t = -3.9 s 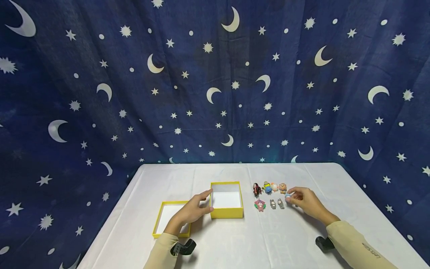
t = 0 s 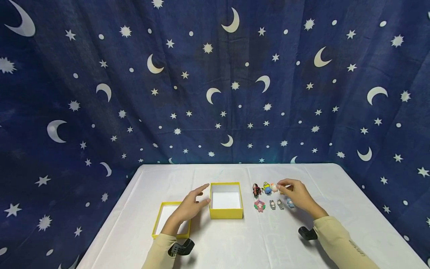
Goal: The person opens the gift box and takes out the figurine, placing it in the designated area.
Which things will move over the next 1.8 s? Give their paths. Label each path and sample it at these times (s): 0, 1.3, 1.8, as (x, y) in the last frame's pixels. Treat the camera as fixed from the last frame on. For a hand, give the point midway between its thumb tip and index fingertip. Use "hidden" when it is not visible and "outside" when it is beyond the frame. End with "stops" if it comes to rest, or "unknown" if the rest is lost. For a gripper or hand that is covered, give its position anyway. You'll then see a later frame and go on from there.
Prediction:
right hand: (280, 186) (259, 178) unknown

